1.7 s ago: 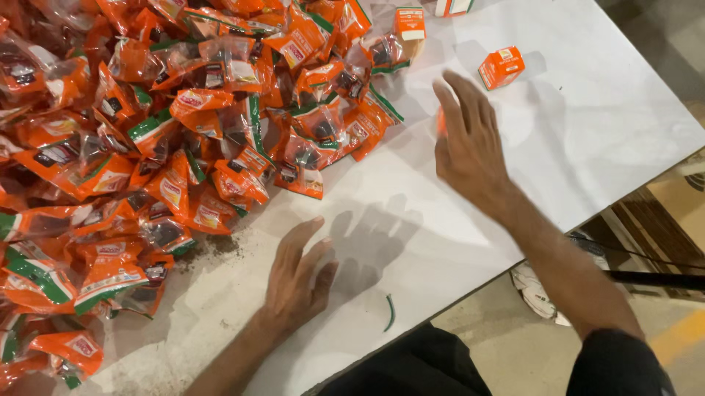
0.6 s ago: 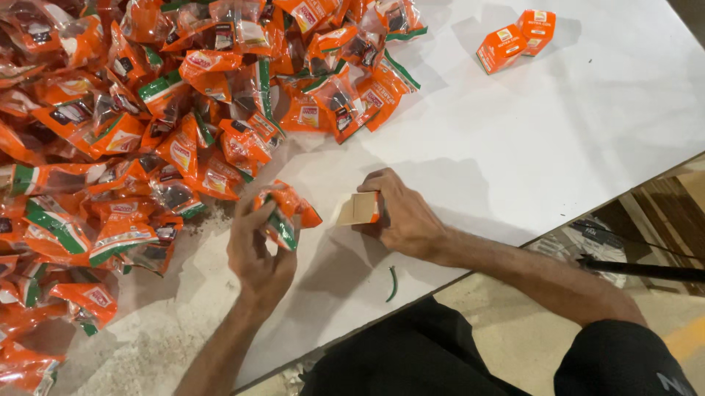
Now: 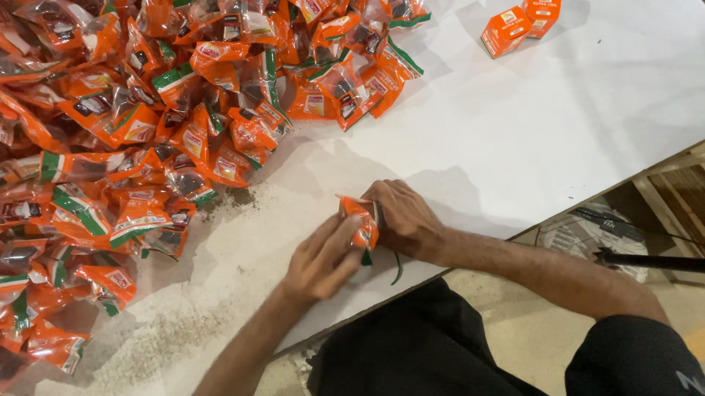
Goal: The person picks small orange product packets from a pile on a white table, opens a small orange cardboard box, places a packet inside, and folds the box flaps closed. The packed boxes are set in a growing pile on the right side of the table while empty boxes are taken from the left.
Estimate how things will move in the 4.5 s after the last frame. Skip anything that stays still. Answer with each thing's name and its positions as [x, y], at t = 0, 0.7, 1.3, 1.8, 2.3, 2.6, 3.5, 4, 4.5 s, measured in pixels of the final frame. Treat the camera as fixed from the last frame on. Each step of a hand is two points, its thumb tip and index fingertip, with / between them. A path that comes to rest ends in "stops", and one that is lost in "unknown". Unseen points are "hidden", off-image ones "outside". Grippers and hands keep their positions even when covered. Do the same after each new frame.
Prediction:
small orange cardboard box: [371, 220] [369, 221] [346, 240] [341, 199] [359, 202] [360, 205] [507, 0] stops
small orange cardboard box: [271, 119] [271, 119] [271, 119] [271, 119] [271, 119] [271, 119] [251, 113] [426, 84] [486, 20]
orange plastic product packet: [359, 225] [361, 221] [341, 245] hidden hidden hidden hidden hidden hidden
left hand: [355, 246]/[354, 244] [355, 238]/[352, 222] [343, 212]/[340, 208] [338, 194]/[338, 188] [340, 214]/[339, 194] [340, 217]/[336, 204] [321, 207]/[319, 191] [320, 195]/[311, 165] [332, 184]/[317, 149]
right hand: [364, 235]/[366, 200] [362, 246]/[370, 209] [359, 236]/[354, 205] [353, 202]/[342, 185] [370, 211]/[361, 183] [370, 212]/[362, 180] [259, 129]/[223, 91] [415, 106]/[415, 68] outside

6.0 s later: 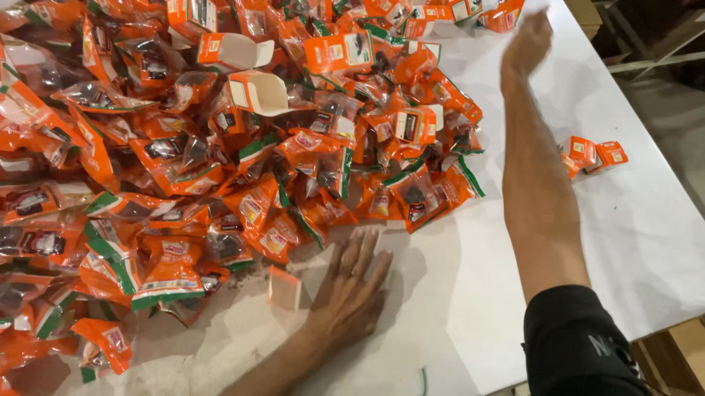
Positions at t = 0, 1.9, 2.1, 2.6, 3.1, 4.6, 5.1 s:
small orange cardboard box: hidden [310, 78] [403, 250] [410, 315] [408, 327] [389, 321] [392, 333]
orange plastic product packet: hidden [293, 268] [293, 268] [311, 246] [404, 341] hidden hidden
left hand: [383, 296]/[383, 250] [240, 167]/[201, 116] [271, 283]/[260, 264] [302, 253]/[305, 228] [395, 361]/[404, 354] [392, 325]/[393, 313] [395, 365]/[408, 330]
right hand: [550, 12]/[524, 20] [332, 107]/[338, 96] [393, 273]/[406, 220] [415, 353]/[428, 298] [416, 351]/[416, 319] [421, 349]/[406, 318] [421, 349]/[416, 329]

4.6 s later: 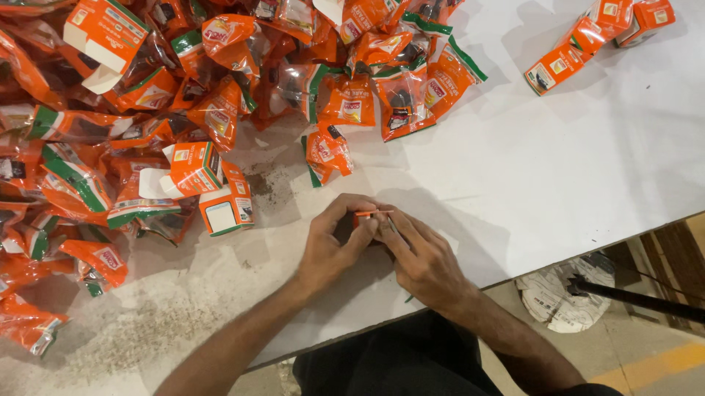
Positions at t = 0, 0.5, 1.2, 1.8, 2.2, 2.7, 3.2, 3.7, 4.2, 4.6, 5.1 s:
small orange cardboard box: [372, 225] [378, 236] [375, 232] [518, 123] stops
small orange cardboard box: [226, 206] [226, 206] [226, 206] [404, 208] [393, 230] [388, 237] [366, 225] [371, 223] [378, 235] [377, 228] [432, 182]
small orange cardboard box: [189, 169] [189, 169] [189, 169] [189, 169] [189, 169] [189, 169] [189, 169] [189, 169] [189, 169] [189, 169] [244, 193]
orange plastic product packet: [326, 155] [326, 155] [326, 155] [326, 155] [338, 202] [377, 243] [357, 223] [369, 226] hidden hidden hidden
left hand: [367, 224]/[368, 212] [370, 261]/[378, 225] [344, 260]/[344, 247] [352, 231]/[356, 204] [347, 219]/[341, 203] [377, 261]/[384, 229] [370, 219]/[350, 195] [362, 232]/[375, 212] [370, 243]/[380, 220] [366, 251]/[365, 238] [278, 228]/[276, 203]
right hand: [401, 247]/[380, 216] [403, 249]/[393, 227] [394, 238]/[390, 197] [387, 235]/[391, 198] [381, 254]/[391, 210] [385, 255]/[384, 214] [393, 247]/[395, 214] [394, 248]/[376, 215] [401, 248]/[392, 229] [404, 247]/[400, 224] [415, 218]/[438, 173]

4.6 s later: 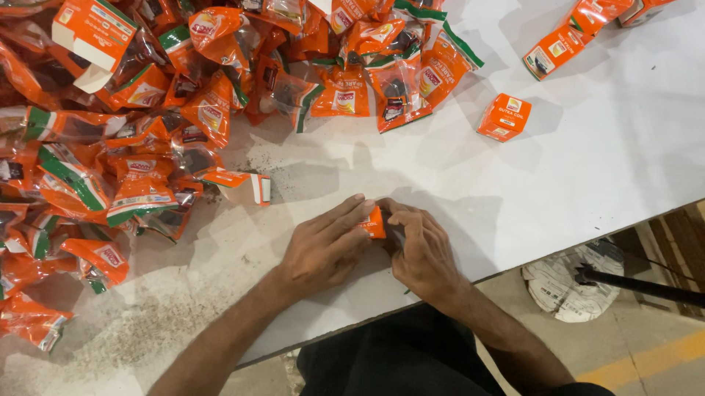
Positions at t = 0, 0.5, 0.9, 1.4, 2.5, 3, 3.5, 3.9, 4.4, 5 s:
small orange cardboard box: [373, 222] [425, 177] [489, 132] stops
small orange cardboard box: [240, 185] [239, 188] [357, 214] [379, 211] [375, 228] [368, 221] [357, 214] [357, 217] [369, 225] [374, 219]
orange plastic product packet: [293, 99] [293, 99] [293, 99] [293, 99] [374, 235] [367, 222] [353, 218] [355, 223] hidden hidden
left hand: [363, 245]/[360, 233] [273, 225]/[269, 199] [327, 179]/[334, 157] [313, 151]/[328, 113] [361, 241]/[368, 221] [363, 225]/[342, 188] [363, 219]/[354, 205] [345, 219]/[366, 203] [357, 242]/[371, 217] [357, 252]/[356, 241]
right hand: [401, 240]/[395, 217] [411, 211]/[431, 165] [378, 233]/[370, 185] [372, 233]/[383, 187] [379, 245]/[373, 207] [383, 244]/[380, 205] [383, 239]/[378, 202] [380, 237]/[371, 204] [391, 237]/[387, 221] [389, 238]/[380, 192]

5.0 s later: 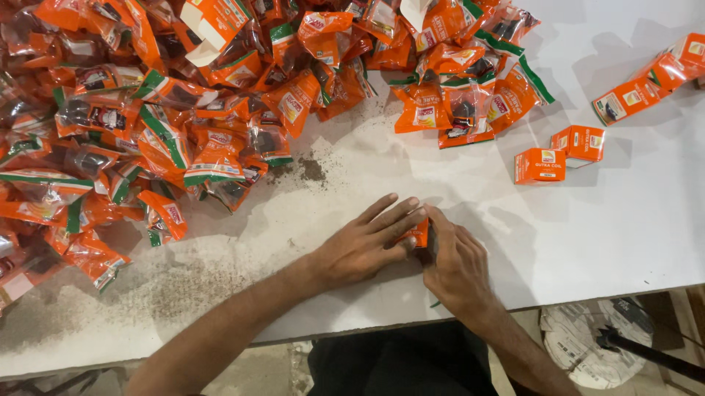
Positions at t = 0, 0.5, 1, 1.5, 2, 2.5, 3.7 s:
small orange cardboard box: [416, 232] [517, 146] [523, 143] stops
small orange cardboard box: [216, 22] [213, 12] [440, 207] [431, 229] [424, 229] [414, 229] [426, 227]
orange plastic product packet: [421, 110] [421, 110] [428, 111] [398, 185] [417, 227] [415, 231] hidden
left hand: [397, 259]/[399, 248] [228, 40]/[186, 8] [418, 130]/[428, 110] [402, 187]/[405, 166] [409, 241]/[423, 225] [418, 226]/[405, 198] [404, 243]/[414, 229]
right hand: [430, 252]/[432, 205] [443, 214]/[486, 169] [434, 227]/[452, 189] [420, 248]/[442, 209] [430, 250]/[434, 213] [437, 255]/[438, 214] [439, 245]/[440, 221]

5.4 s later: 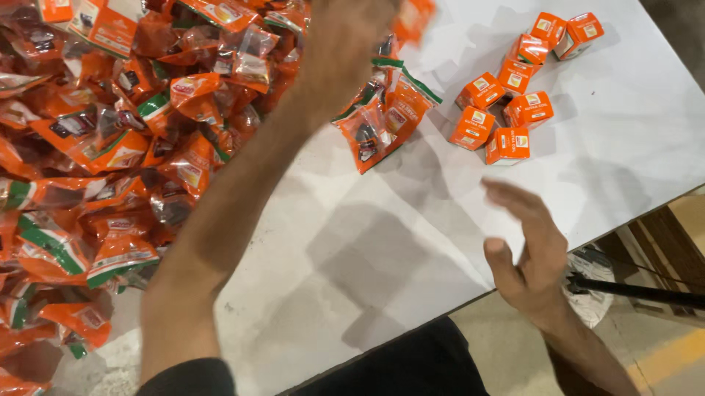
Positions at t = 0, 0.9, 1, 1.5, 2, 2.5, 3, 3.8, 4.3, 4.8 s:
small orange cardboard box: [411, 19] [395, 241] [381, 245] [373, 244] [355, 239] [353, 241] [371, 247] [433, 143] [449, 118] [449, 118]
small orange cardboard box: [105, 24] [105, 24] [105, 24] hidden hidden hidden hidden hidden [405, 198] [395, 227]
orange plastic product packet: [368, 134] [376, 261] [370, 245] [375, 246] [352, 241] hidden hidden hidden hidden hidden
orange plastic product packet: [410, 101] [410, 101] [410, 101] [410, 101] [410, 101] [410, 101] [410, 101] [410, 101] [410, 101] [389, 114]
left hand: [402, 84]/[407, 73] [360, 272]/[356, 272] [368, 274]/[366, 272] [369, 244]/[365, 224] [358, 244]/[353, 228] [355, 239]/[355, 236] [362, 271]/[364, 245] [216, 111]/[164, 72] [384, 197]/[379, 180] [389, 150]/[404, 136]
right hand: [474, 240]/[489, 196] [388, 261]/[388, 221] [383, 263]/[380, 228] [382, 262]/[374, 224] [385, 253]/[376, 218] [384, 255]/[365, 226] [393, 258]/[388, 238] [389, 219]/[420, 170] [404, 224]/[423, 175] [392, 246]/[400, 205]

